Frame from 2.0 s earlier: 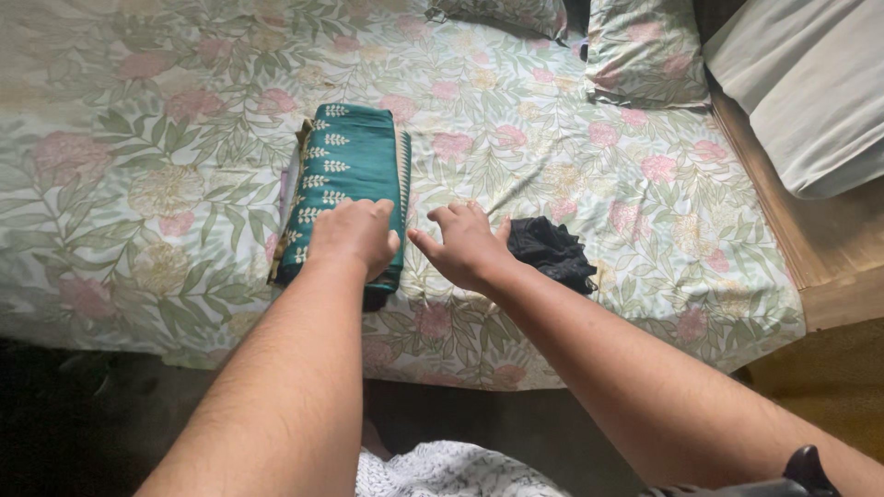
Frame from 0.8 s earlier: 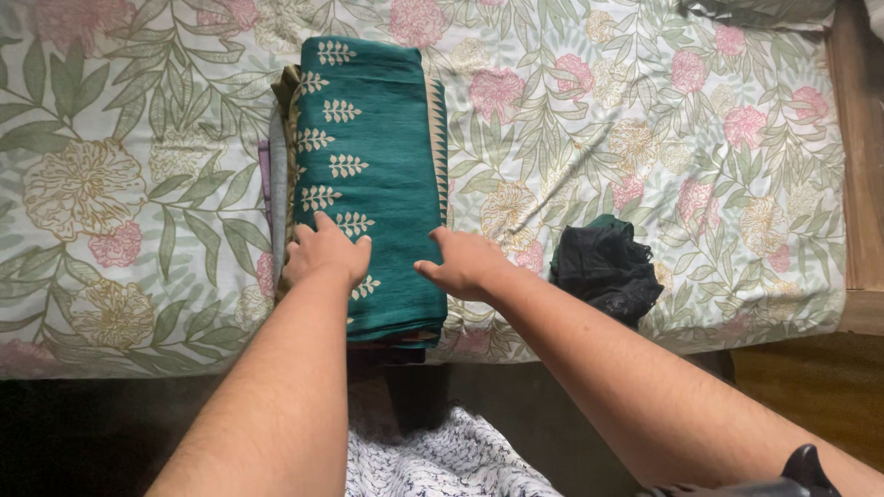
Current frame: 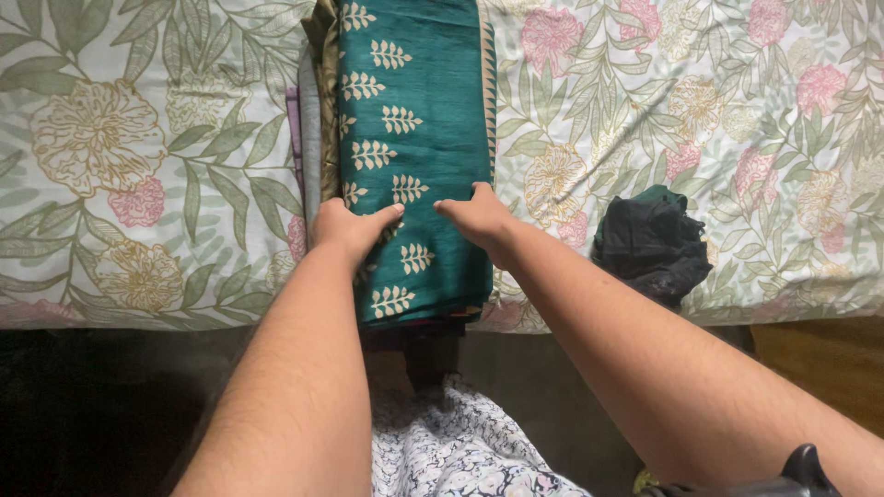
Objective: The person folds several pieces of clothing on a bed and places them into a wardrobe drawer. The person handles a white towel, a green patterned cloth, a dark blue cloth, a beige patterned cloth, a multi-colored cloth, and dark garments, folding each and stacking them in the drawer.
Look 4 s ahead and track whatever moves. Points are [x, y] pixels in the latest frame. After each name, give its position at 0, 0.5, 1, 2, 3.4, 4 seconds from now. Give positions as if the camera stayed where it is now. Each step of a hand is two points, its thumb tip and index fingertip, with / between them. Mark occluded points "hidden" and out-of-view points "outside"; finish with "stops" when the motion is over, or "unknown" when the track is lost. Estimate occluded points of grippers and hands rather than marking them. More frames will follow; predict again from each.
green leaf-patterned cloth: [414, 159] [404, 163] [466, 224] [473, 199] [567, 389] outside
left hand: [401, 216]/[359, 212] [410, 194]/[405, 206] [441, 200]/[448, 227] [345, 157]/[342, 181] [316, 251]/[294, 323] outside
right hand: [436, 204]/[475, 188] [440, 185]/[461, 193] [503, 176]/[464, 203] [458, 125]/[479, 77] [479, 204]/[445, 167] [369, 429]/[325, 368]

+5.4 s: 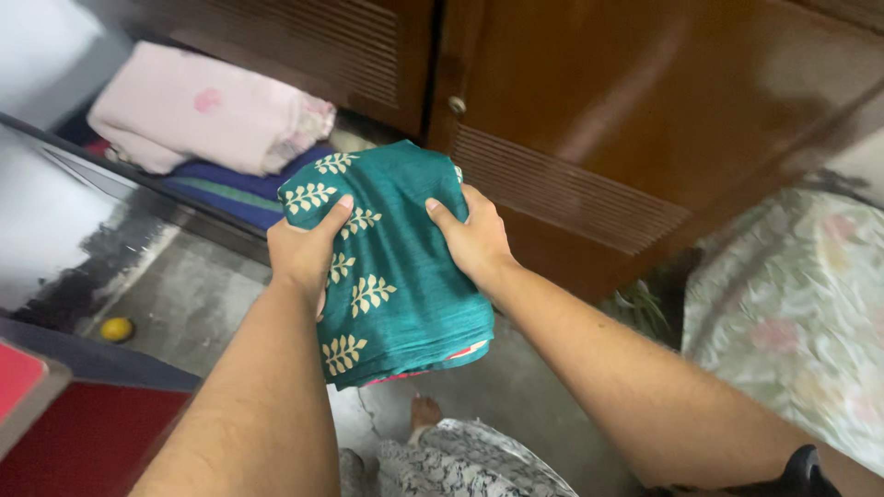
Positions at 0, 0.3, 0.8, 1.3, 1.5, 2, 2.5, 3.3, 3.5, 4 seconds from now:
green leaf-patterned cloth: [391, 262] [353, 177] [309, 101] [328, 133] [327, 140] [338, 187] [328, 172] [343, 197] [350, 204] [366, 210]
left hand: [351, 202]/[341, 198] [300, 123]/[295, 128] [295, 86]/[267, 60] [311, 134]/[309, 84] [304, 143]/[296, 105] [322, 117]/[312, 149] [311, 145]/[323, 138] [326, 149]/[326, 159] [335, 150]/[338, 152] [371, 157]/[359, 148]
right hand: [430, 203]/[440, 191] [378, 112]/[398, 84] [337, 73]/[378, 48] [363, 116]/[375, 86] [352, 130]/[358, 102] [380, 169]/[408, 172] [350, 179]/[359, 165] [359, 191]/[375, 143] [369, 191]/[395, 160] [376, 189]/[393, 163]

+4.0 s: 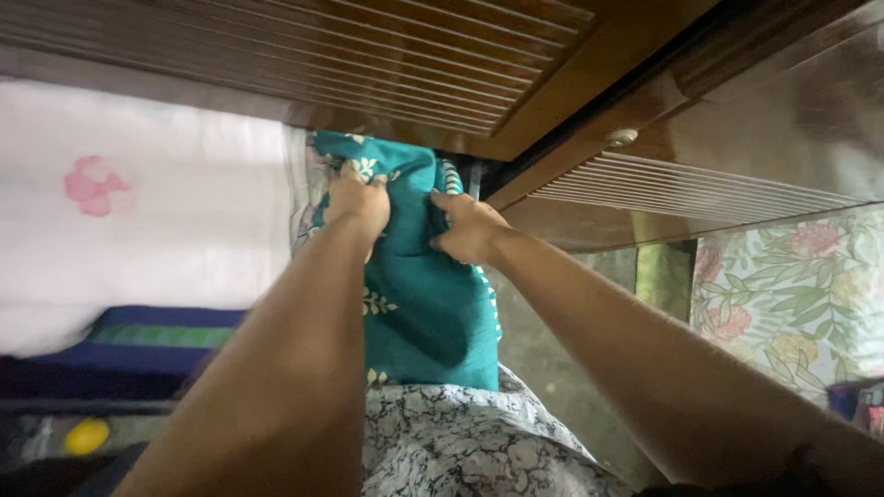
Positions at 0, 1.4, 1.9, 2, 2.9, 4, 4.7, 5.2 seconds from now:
green leaf-patterned cloth: [414, 265] [414, 282] [403, 269] [403, 268] [399, 242] [441, 262] [441, 262] hidden
left hand: [383, 179]/[352, 166] [369, 158]/[350, 144] [394, 199]/[375, 156] [415, 242]/[404, 181] [404, 305]/[426, 215] [468, 252]/[465, 251] [758, 347]/[734, 329] outside
right hand: [434, 245]/[433, 189] [429, 215]/[434, 170] [427, 227]/[423, 190] [425, 238]/[425, 194] [427, 300]/[432, 218] [510, 273]/[518, 266] [816, 348]/[813, 363] outside

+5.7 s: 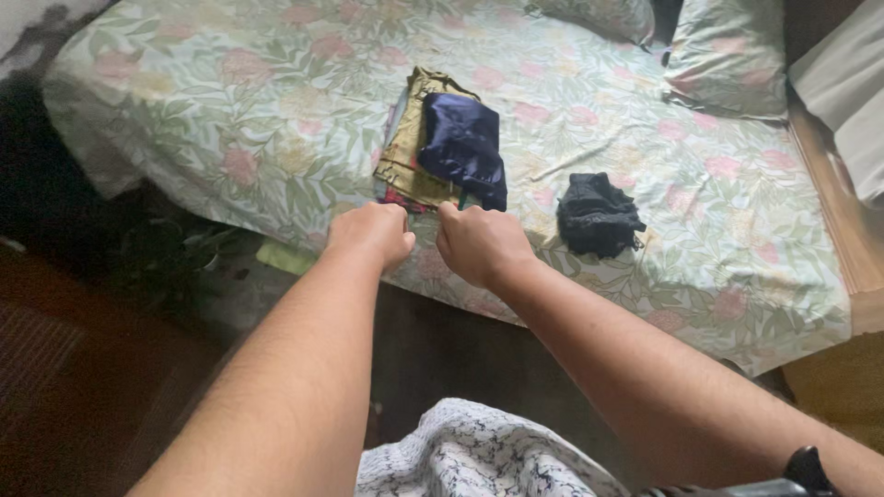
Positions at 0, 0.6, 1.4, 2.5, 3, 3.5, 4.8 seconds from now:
dark blue satin cloth: [463, 146] [463, 146] [463, 146] [483, 174] [484, 165] [461, 157] outside
left hand: [409, 240]/[397, 235] [424, 182]/[418, 177] [468, 166]/[438, 156] [473, 182]/[434, 172] [462, 156]/[468, 166] [433, 165]/[426, 180] outside/[181, 496]
right hand: [443, 228]/[456, 227] [436, 170]/[453, 172] [493, 156]/[507, 152] [489, 194]/[507, 182] [509, 126]/[487, 163] [466, 123]/[462, 135] outside/[271, 476]

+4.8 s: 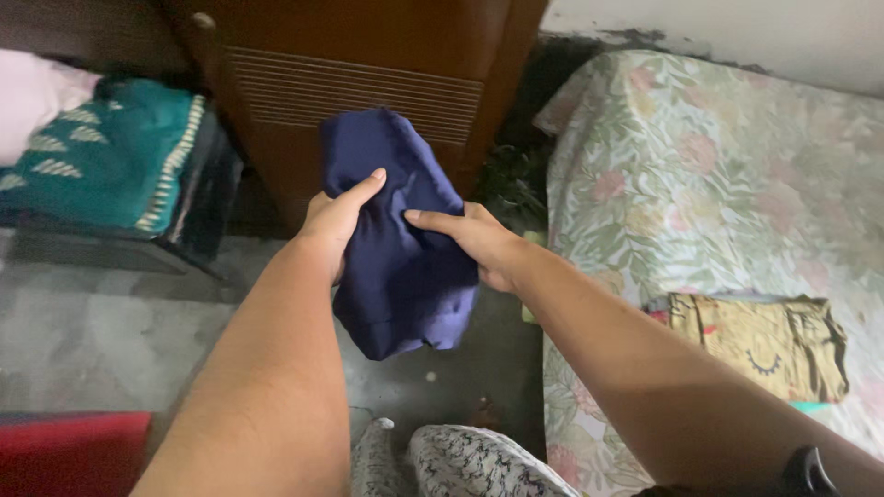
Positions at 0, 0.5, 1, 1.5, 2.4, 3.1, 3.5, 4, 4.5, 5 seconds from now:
dark blue satin cloth: [398, 235] [73, 186] outside outside outside outside outside outside outside outside
left hand: [383, 169]/[382, 179] outside outside outside outside outside outside outside outside [6, 33]/[22, 49]
right hand: [409, 216]/[405, 219] outside/[35, 145] outside outside outside outside outside outside outside [53, 10]/[93, 44]

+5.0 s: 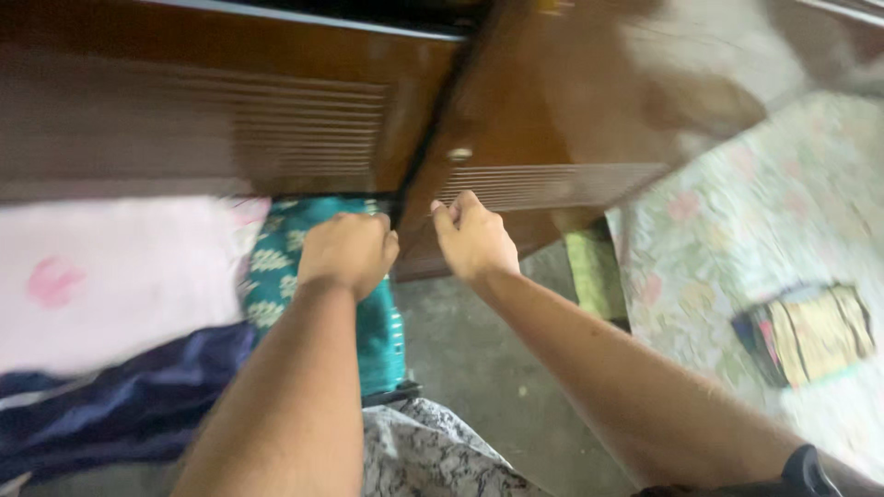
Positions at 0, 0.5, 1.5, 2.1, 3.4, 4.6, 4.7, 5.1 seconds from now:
left hand: [384, 236]/[377, 242] [644, 241]/[628, 247] [844, 298]/[831, 291] [837, 299]/[828, 295] [786, 317]/[761, 301] [762, 338]/[751, 343] [755, 336]/[742, 339] [737, 329]/[710, 321]
right hand: [436, 206]/[455, 225] [688, 254]/[700, 270] [856, 332]/[857, 343] [864, 325]/[867, 328] [798, 350]/[802, 355] [801, 366]/[788, 386] [798, 369]/[778, 382] [804, 355]/[802, 357]

